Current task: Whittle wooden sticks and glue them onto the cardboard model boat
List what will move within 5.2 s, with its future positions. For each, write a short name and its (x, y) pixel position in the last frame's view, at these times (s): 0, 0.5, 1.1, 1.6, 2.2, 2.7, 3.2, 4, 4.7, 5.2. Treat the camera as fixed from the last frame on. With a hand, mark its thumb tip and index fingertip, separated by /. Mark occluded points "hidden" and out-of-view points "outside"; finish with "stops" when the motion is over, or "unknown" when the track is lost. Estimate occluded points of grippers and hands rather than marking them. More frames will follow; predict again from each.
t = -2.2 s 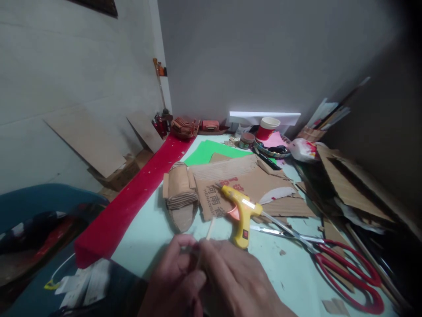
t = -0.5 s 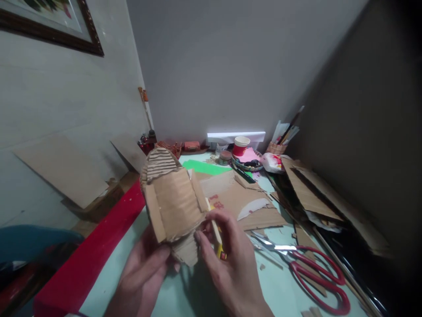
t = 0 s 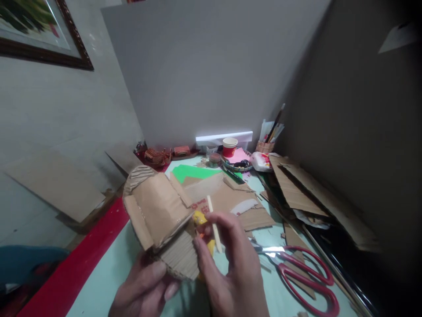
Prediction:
short wooden stick: (214, 224) (209, 227) (221, 216) (219, 214) (232, 208) (238, 206) (237, 211) (238, 213) (231, 221) (234, 219)
cardboard boat hull: (175, 247) (175, 239) (183, 243) (191, 235) (194, 196) (197, 207) (196, 212) (196, 216) (185, 207) (186, 217)
cardboard boat cabin: (158, 211) (156, 216) (161, 218) (171, 222) (185, 224) (175, 234) (164, 245) (166, 243) (166, 243) hidden
left hand: (165, 254)/(164, 217) (173, 258)/(169, 216) (176, 255)/(176, 218) (184, 254)/(188, 217) (180, 248)/(172, 217) unknown
right hand: (203, 237)/(204, 222) (204, 241)/(202, 221) (210, 231)/(212, 215) (211, 222)/(214, 211) (222, 210)/(228, 203) (226, 207)/(234, 200) (230, 206)/(232, 205) (229, 213)/(232, 206) (224, 225)/(228, 215) (218, 222)/(226, 214)

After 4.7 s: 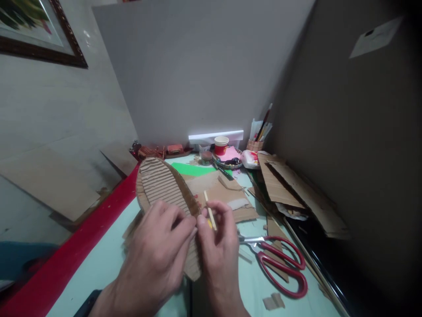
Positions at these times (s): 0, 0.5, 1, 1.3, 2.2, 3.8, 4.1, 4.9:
short wooden stick: (210, 211) (213, 210) (210, 211) (204, 211) hidden (192, 212) (206, 207) (198, 226)
cardboard boat hull: (167, 198) (169, 208) (161, 206) (161, 201) (171, 201) (170, 194) (172, 192) (179, 188)
left hand: (185, 228)/(196, 234) (155, 226)/(158, 214) (158, 229)/(156, 209) (150, 221)/(152, 203) (150, 221)/(160, 203) (169, 229)/(157, 196) (161, 231)/(152, 199) (162, 233)/(158, 202)
right hand: (204, 215)/(208, 206) (198, 212)/(207, 205) (195, 215)/(206, 208) (190, 220)/(201, 208) (180, 232)/(193, 204) (176, 229)/(187, 204) (192, 218)/(202, 201) unknown

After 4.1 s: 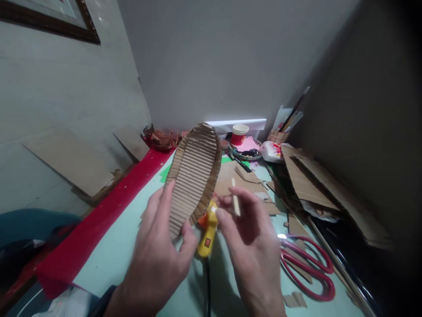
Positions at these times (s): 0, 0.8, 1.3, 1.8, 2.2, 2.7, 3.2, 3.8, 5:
short wooden stick: (235, 197) (230, 217) (225, 234) (217, 235) (216, 235) (208, 235) (209, 238) (211, 244) (208, 241)
cardboard boat hull: (194, 178) (202, 174) (202, 174) (204, 178) (203, 182) (195, 190) (194, 184) (200, 183) (191, 191)
left hand: (184, 216)/(173, 183) (184, 219)/(179, 186) (183, 223)/(184, 187) (184, 222)/(180, 188) (175, 214)/(172, 185) (181, 216)/(195, 204) (188, 213)/(186, 198) (192, 218)/(190, 206) (189, 222)/(187, 217)

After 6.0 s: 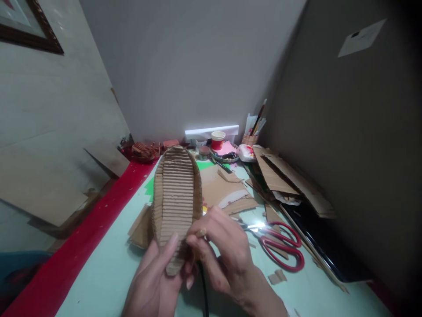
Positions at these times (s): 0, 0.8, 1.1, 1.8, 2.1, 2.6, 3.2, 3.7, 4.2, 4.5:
short wooden stick: (200, 233) (199, 238) (200, 237) (201, 244) (207, 235) (204, 235) stops
cardboard boat hull: (177, 204) (178, 202) (176, 201) (173, 200) (180, 202) (178, 206) (177, 207) (178, 203) (186, 206) (190, 207)
right hand: (198, 236)/(191, 250) (197, 242)/(189, 252) (198, 241)/(189, 252) (196, 245)/(186, 253) (202, 237)/(195, 250) (200, 238)/(194, 251) (202, 240)/(197, 258) (200, 238)/(191, 247) stops

